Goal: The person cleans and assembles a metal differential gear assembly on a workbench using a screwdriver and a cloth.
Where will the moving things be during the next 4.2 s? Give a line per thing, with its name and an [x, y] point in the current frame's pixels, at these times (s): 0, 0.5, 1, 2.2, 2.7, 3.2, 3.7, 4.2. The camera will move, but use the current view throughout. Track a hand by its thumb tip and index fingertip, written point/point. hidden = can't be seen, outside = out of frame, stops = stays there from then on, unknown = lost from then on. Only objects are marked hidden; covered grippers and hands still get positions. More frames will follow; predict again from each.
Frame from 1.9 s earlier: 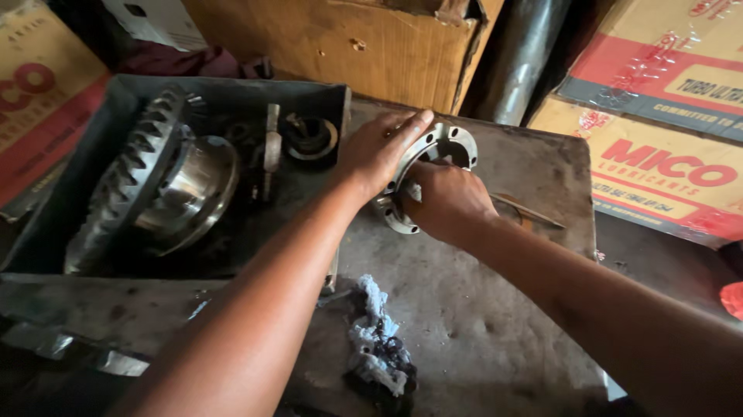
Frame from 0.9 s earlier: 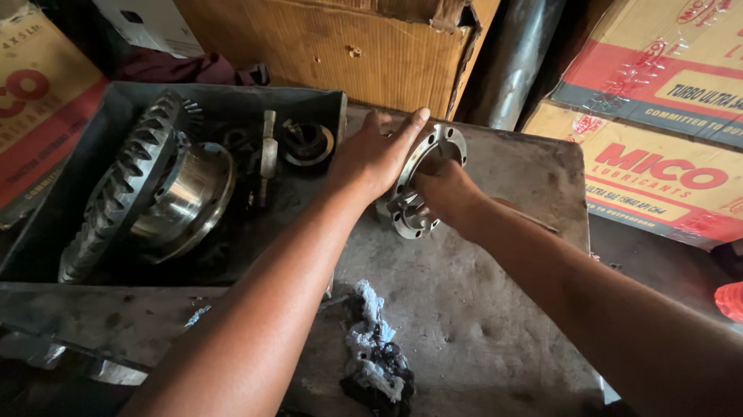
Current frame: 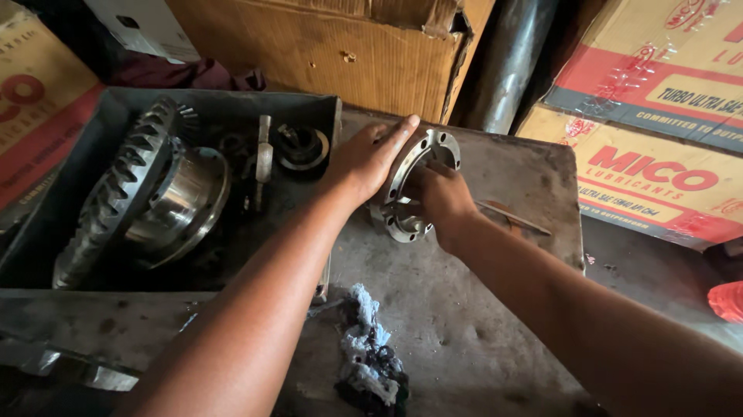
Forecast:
left hand: [414, 119]/[395, 132] [404, 122]/[381, 121] [405, 116]/[389, 122] [407, 120]/[398, 123] [424, 138]/[408, 133] [417, 124]/[410, 142] [411, 127]/[402, 143] [411, 124]/[405, 137]
right hand: [415, 171]/[400, 165] [398, 188]/[399, 173] [398, 209]/[410, 203] [387, 183]/[385, 191] [393, 194]/[388, 190] [398, 213]/[403, 201] [393, 198]/[403, 201] [398, 175]/[388, 184]

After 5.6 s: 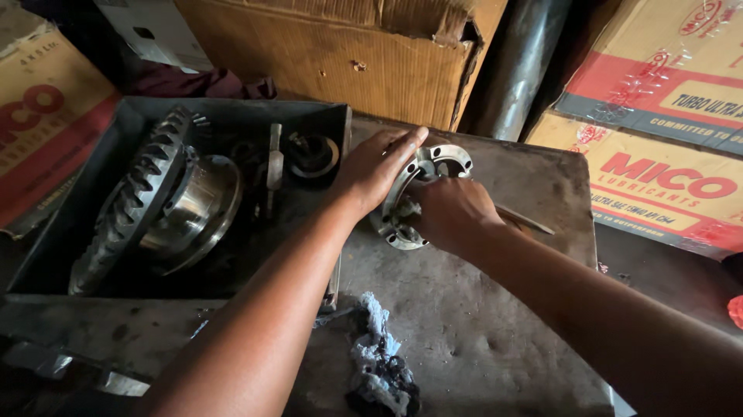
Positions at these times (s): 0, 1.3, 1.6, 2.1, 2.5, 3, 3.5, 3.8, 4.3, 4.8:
round steel differential case half: [421, 192] [426, 193] [423, 194] [427, 189] [414, 206] [420, 195] stops
dirty grey cleaning rag: [407, 207] [415, 212] [414, 210] [411, 203] [421, 178] [411, 212] [436, 179] [410, 201] [418, 206] [422, 197]
left hand: [423, 133]/[418, 155] [421, 133]/[418, 136] [418, 134]/[415, 136] [420, 133]/[415, 135] [417, 131]/[414, 129] [417, 136]/[418, 141] stops
right hand: [409, 224]/[413, 206] [422, 223]/[411, 211] [405, 224]/[405, 215] [387, 249]/[415, 234] [438, 138]/[417, 169] [411, 236]/[419, 232] [458, 163]/[442, 168] [416, 199]/[407, 202] [433, 230]/[433, 211] [430, 224]/[418, 214]

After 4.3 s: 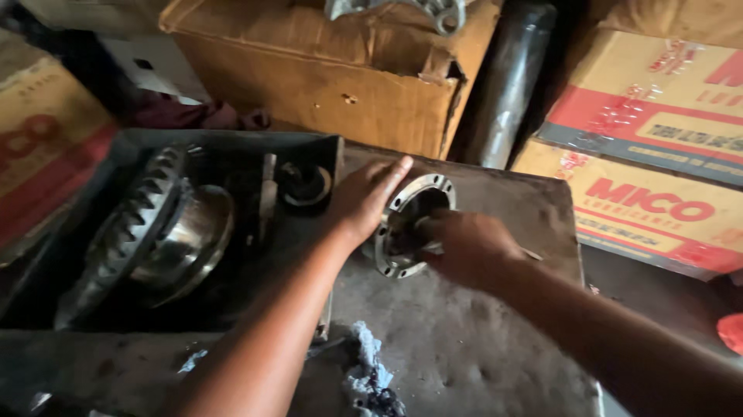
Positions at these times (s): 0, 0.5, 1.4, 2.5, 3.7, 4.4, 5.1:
dirty grey cleaning rag: [409, 233] [412, 224] [404, 227] [398, 232] hidden [404, 224] [426, 176]
right hand: [423, 256]/[423, 237] [421, 251]/[409, 240] [402, 238]/[395, 218] [397, 237]/[397, 234] [397, 221]/[402, 217] [389, 234]/[390, 224] [433, 179]/[424, 161]

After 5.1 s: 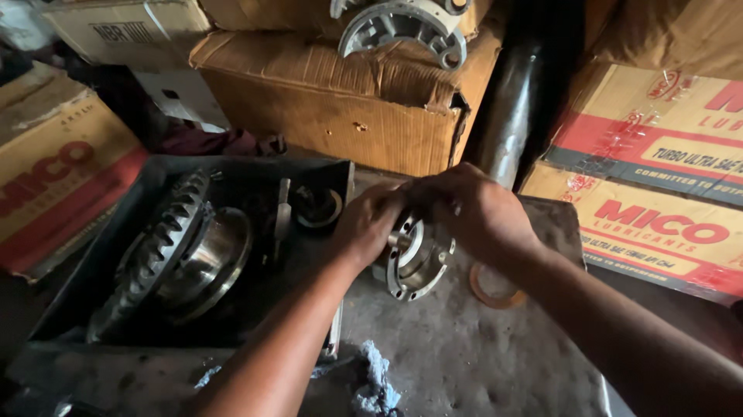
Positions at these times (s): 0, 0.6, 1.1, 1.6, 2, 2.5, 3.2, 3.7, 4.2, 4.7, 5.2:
round steel differential case half: [417, 254] [416, 254] [411, 251] [421, 267] [421, 266] [426, 265] [415, 269] [422, 265] [419, 268] [420, 258] [420, 255]
dirty grey cleaning rag: [423, 202] [427, 199] [437, 211] [432, 212] [434, 184] [417, 211] [390, 226] [392, 215] [388, 221] [399, 275] [389, 280]
left hand: [400, 191]/[406, 182] [420, 213]/[419, 205] [413, 209]/[418, 203] [404, 209]/[411, 214] [409, 223]/[396, 224] [399, 223]/[387, 220] [381, 190]/[376, 194] [377, 187]/[368, 202] [381, 187]/[368, 209] [395, 214]/[387, 217] [398, 222]/[393, 213]
right hand: [429, 204]/[420, 188] [443, 202]/[441, 181] [440, 220]/[435, 199] [430, 228]/[440, 207] [433, 202]/[450, 200] [431, 210]/[431, 202] [392, 242]/[382, 222] [405, 227]/[394, 213] [404, 231]/[393, 219] [412, 288]/[411, 268] [395, 291]/[401, 271]

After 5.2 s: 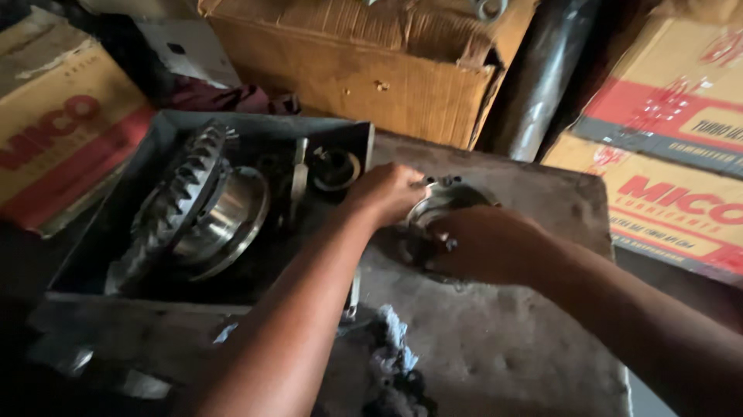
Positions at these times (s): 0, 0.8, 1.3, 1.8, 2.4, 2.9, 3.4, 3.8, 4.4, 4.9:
dirty grey cleaning rag: [418, 248] [422, 247] [468, 213] [489, 218] [472, 273] [449, 280] [447, 276] [456, 245] [500, 162] [441, 185]
left hand: [427, 191]/[421, 181] [427, 198]/[418, 185] [421, 203]/[409, 204] [432, 184]/[418, 168] [412, 205]/[399, 202] [410, 203]/[398, 201] [414, 199]/[398, 196] [421, 200]/[397, 201] [433, 202]/[436, 168] [432, 201]/[430, 178]
right hand: [425, 259]/[430, 240] [429, 269]/[437, 243] [468, 189]/[461, 193] [484, 238]/[478, 217] [462, 261]/[456, 228] [443, 273]/[434, 239] [449, 257]/[444, 239] [457, 225]/[449, 202] [526, 143]/[521, 138] [447, 188]/[442, 162]

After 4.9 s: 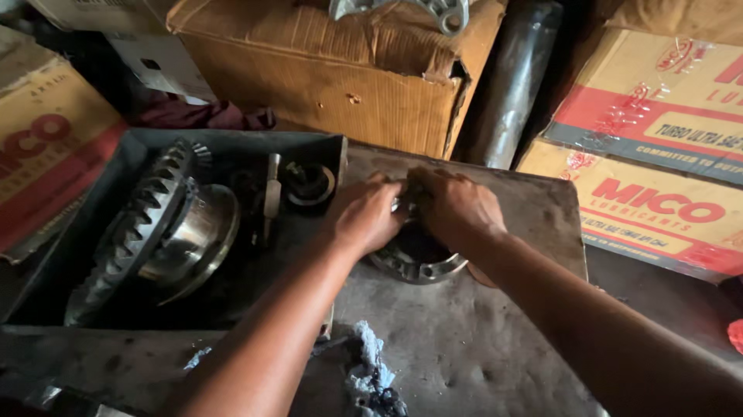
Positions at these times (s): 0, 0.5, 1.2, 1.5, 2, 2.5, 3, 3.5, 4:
round steel differential case half: [418, 242] [429, 250] [428, 254] stops
dirty grey cleaning rag: [414, 195] [412, 199] [450, 220] [454, 220] [454, 220] [457, 222] [416, 187] [413, 189] [413, 193]
left hand: [408, 210]/[405, 188] [400, 203]/[399, 181] [422, 212]/[421, 197] [426, 218]/[422, 190] [428, 214]/[421, 189] [430, 210]/[426, 188] [426, 205]/[419, 180] [409, 192]/[406, 188] [407, 200]/[402, 194]
right hand: [420, 198]/[414, 171] [424, 203]/[416, 186] [467, 235]/[481, 232] [485, 220]/[477, 231] [479, 221]/[471, 233] [490, 221]/[478, 221] [434, 198]/[431, 172] [425, 216]/[414, 192] [423, 226]/[413, 183]

